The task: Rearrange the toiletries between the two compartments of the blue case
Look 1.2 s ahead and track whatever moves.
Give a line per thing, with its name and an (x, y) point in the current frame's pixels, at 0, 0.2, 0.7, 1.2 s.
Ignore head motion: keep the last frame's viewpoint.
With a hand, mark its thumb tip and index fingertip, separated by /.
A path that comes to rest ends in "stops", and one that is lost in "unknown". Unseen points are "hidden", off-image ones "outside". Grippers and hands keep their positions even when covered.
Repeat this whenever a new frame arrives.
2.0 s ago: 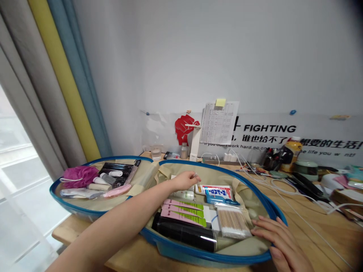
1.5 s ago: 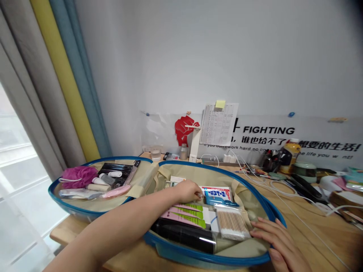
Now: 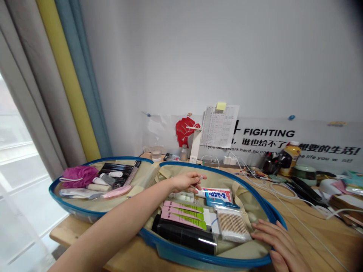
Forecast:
left hand: (204, 179)/(205, 179) (204, 183)/(203, 180) (202, 200)/(207, 200) (202, 205)/(205, 205)

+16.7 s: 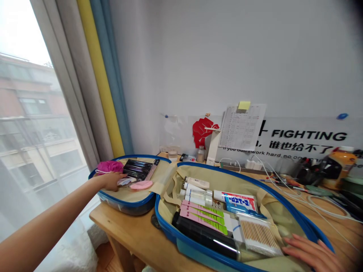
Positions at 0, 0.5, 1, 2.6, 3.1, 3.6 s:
pink round sponge in clear packet: (141, 184) (148, 180) (174, 172) (201, 222) stops
magenta mesh bath pouf: (110, 167) (110, 167) (110, 167) (110, 167) (115, 169) (123, 156)
left hand: (115, 190)/(129, 176) (137, 191)/(148, 177) (158, 179)/(169, 167) (176, 175)/(179, 164) (119, 170)/(114, 165) (120, 156)/(116, 153)

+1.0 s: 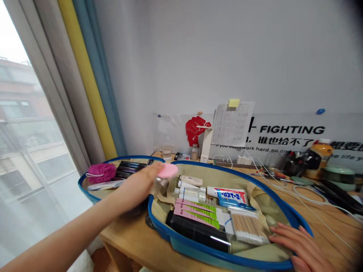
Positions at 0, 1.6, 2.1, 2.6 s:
pink round sponge in clear packet: (167, 172) (194, 218) stops
magenta mesh bath pouf: (102, 173) (102, 173) (107, 171) (115, 157)
left hand: (151, 179)/(162, 166) (169, 174)/(172, 163) (112, 172)/(106, 167) (112, 158)/(107, 155)

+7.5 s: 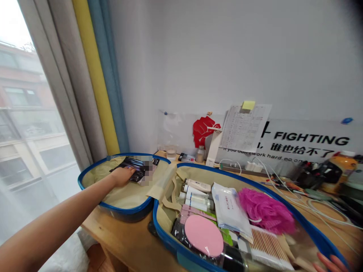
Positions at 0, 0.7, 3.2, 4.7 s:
magenta mesh bath pouf: (265, 211) (265, 211) (265, 211) (267, 190)
dark toothbrush multipack: (137, 168) (177, 178) (195, 203) (195, 203)
left hand: (127, 179)/(136, 170) (167, 178)/(177, 166) outside/(186, 246) (156, 242)/(164, 231)

